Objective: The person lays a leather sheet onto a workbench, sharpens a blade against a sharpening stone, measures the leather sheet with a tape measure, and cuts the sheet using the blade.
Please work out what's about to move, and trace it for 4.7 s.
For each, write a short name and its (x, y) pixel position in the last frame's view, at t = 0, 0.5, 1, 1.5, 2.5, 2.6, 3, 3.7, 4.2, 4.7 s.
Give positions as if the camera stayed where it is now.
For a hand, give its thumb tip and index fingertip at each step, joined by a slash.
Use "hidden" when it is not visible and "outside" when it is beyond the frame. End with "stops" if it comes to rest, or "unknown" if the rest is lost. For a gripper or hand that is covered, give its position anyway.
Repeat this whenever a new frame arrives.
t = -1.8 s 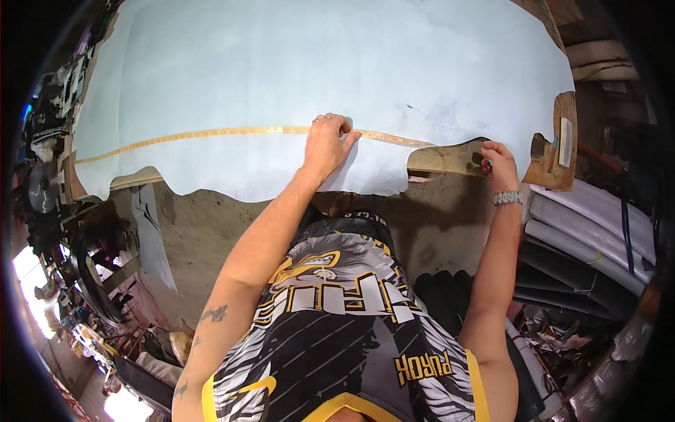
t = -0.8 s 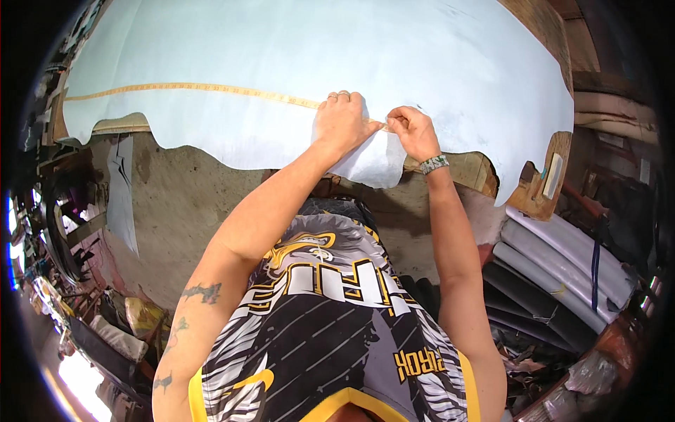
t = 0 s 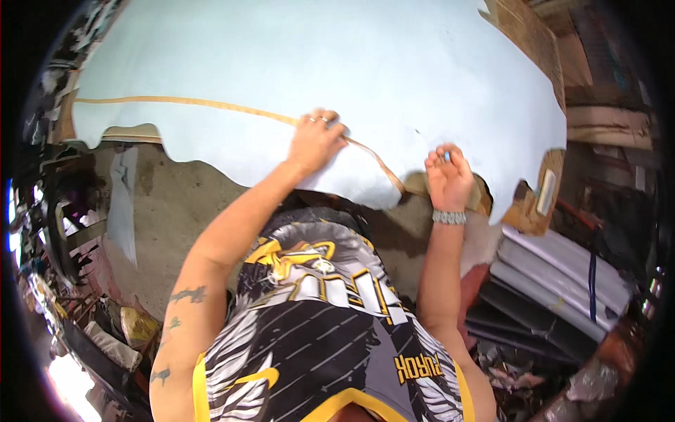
yellow tape measure: (253, 111) (180, 97) (216, 47) outside (171, 47) (170, 48) (179, 44) (221, 38) (295, 22) (289, 18)
left hand: (346, 143)/(346, 133) (339, 130)/(335, 128) (163, 43)/(165, 45) (138, 11)/(137, 14) (105, 62)/(101, 66) (104, 63)/(100, 67) (112, 59)/(104, 63) (249, 20)/(258, 9) (325, 44)/(325, 25) (332, 42)/(330, 21)
right hand: (459, 150)/(449, 146) (348, 129)/(348, 136) (443, 95)/(451, 103) (442, 34)/(456, 45) (406, 61)/(415, 66) (405, 61)/(414, 67) (411, 60)/(416, 68) (352, 38)/(368, 40) (347, 37)/(360, 39) (472, 86)/(476, 93)

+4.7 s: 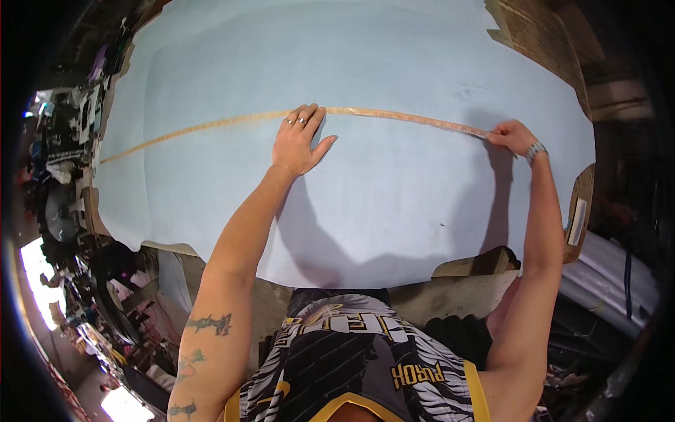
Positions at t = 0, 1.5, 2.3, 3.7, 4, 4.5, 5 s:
yellow tape measure: (276, 114) (264, 116) (267, 115) (278, 113) (275, 113) (273, 116) (259, 118)
right hand: (492, 137)/(498, 143) (394, 109)/(393, 106) (392, 108)/(390, 108) (445, 217)/(445, 212) (420, 243)/(421, 241) (391, 144)/(392, 144) (439, 115)/(436, 120)

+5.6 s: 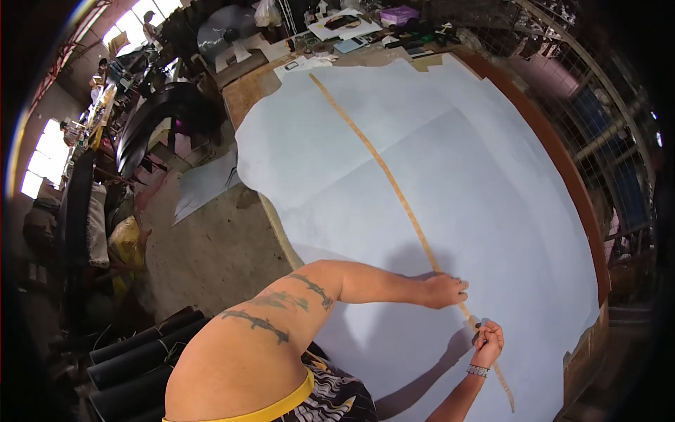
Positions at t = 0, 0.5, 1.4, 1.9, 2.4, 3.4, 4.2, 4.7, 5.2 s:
yellow tape measure: (409, 211) (390, 182) (454, 187) (457, 173) (460, 172) (460, 168) (464, 177) (467, 250) (495, 260)
left hand: (452, 301)/(457, 296) (452, 255)/(451, 252) (397, 100)/(394, 101) (388, 80)/(378, 73) (386, 78)/(374, 72) (385, 81)/(378, 77) (372, 70)/(370, 69) unknown
right hand: (493, 327)/(488, 322) (484, 307)/(482, 314) (530, 356)/(530, 359) (526, 319)/(527, 328) (523, 315)/(523, 324) (522, 320)/(522, 328) (522, 316)/(522, 326) (534, 362)/(532, 365) (531, 362)/(530, 367)

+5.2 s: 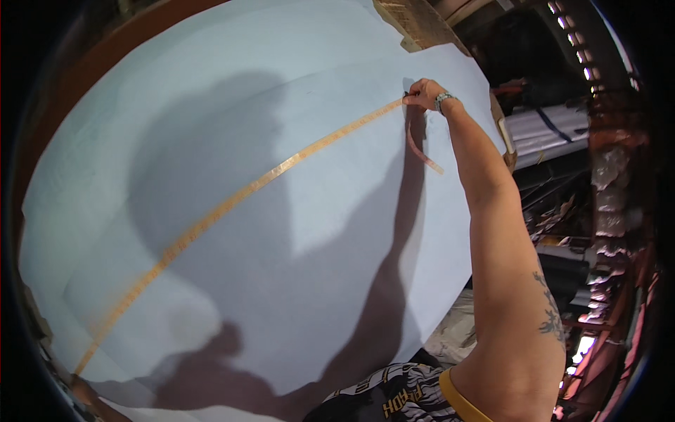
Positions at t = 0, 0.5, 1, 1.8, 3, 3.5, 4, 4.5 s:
yellow tape measure: (248, 190) (229, 182) (236, 164) (338, 130) (332, 134) (335, 128) (342, 126) (345, 134)
small blue marking pen: hidden hidden hidden (431, 81) (378, 74) (427, 99) (469, 127) hidden
right hand: (401, 105)/(406, 104) (377, 101)/(389, 101) (375, 99)/(390, 97) (437, 77)/(429, 70) (378, 72)/(377, 72) (388, 65)/(384, 64) (469, 114)/(465, 115) (466, 188)/(462, 185)

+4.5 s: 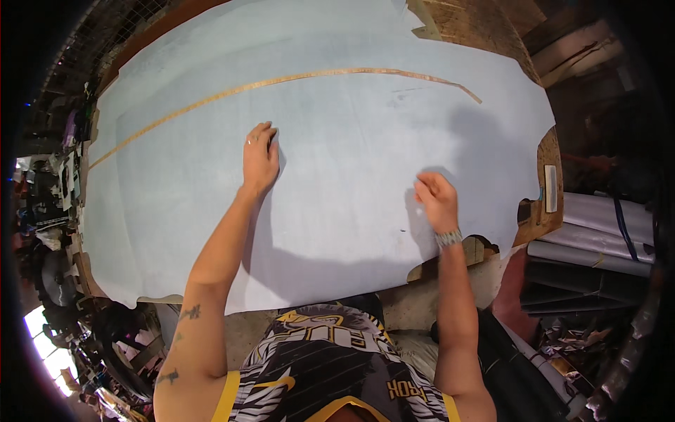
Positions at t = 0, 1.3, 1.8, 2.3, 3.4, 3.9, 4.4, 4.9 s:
yellow tape measure: (285, 78) (256, 82) (272, 198) (370, 326) (517, 270) (575, 242) (579, 216) (585, 176)
left hand: (274, 138)/(275, 127) (278, 91)/(271, 77) (267, 211)/(264, 212) (413, 348)/(418, 343) (560, 296)/(557, 294) (571, 250)/(567, 250) (577, 235)/(572, 236) (583, 223)/(581, 227)
right hand: (419, 181)/(419, 178) (334, 122)/(336, 124) (335, 246)/(333, 247) (439, 310)/(430, 303) (558, 283)/(556, 280) (576, 238)/(575, 238) (586, 193)/(587, 193) (579, 140)/(579, 141)

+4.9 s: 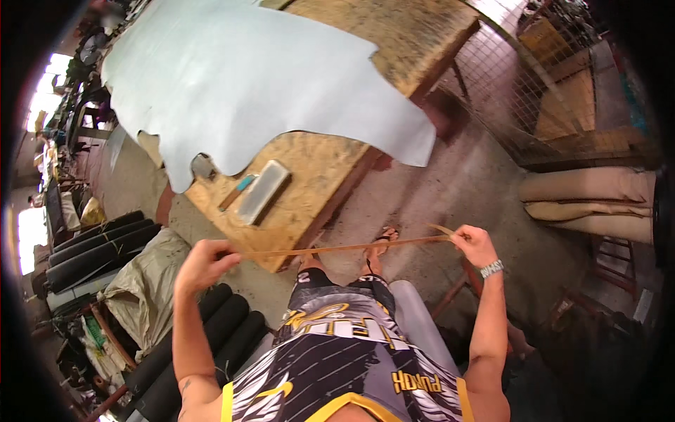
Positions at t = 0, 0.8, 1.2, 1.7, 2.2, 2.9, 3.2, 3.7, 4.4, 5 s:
yellow tape measure: (348, 247) (309, 153) (259, 108) (243, 97) (240, 85) (233, 98) (231, 103) (283, 115) (318, 136) (322, 136)
left hand: (238, 259)/(234, 260) (187, 145)/(185, 146) (176, 105)/(178, 104) (198, 88)/(185, 87) (194, 71)/(183, 72) (184, 89)/(174, 89) (179, 94)/(167, 94) (232, 101)/(225, 96) (220, 100)/(213, 97) (226, 101)/(220, 100)
right hand: (454, 237)/(457, 242) (466, 189)/(469, 193) (404, 136)/(407, 140) (361, 127)/(367, 131) (350, 124)/(354, 129) (349, 131)/(353, 137) (345, 134)/(349, 139) (352, 138)/(359, 142) (419, 178)/(418, 178) (421, 185)/(419, 186)

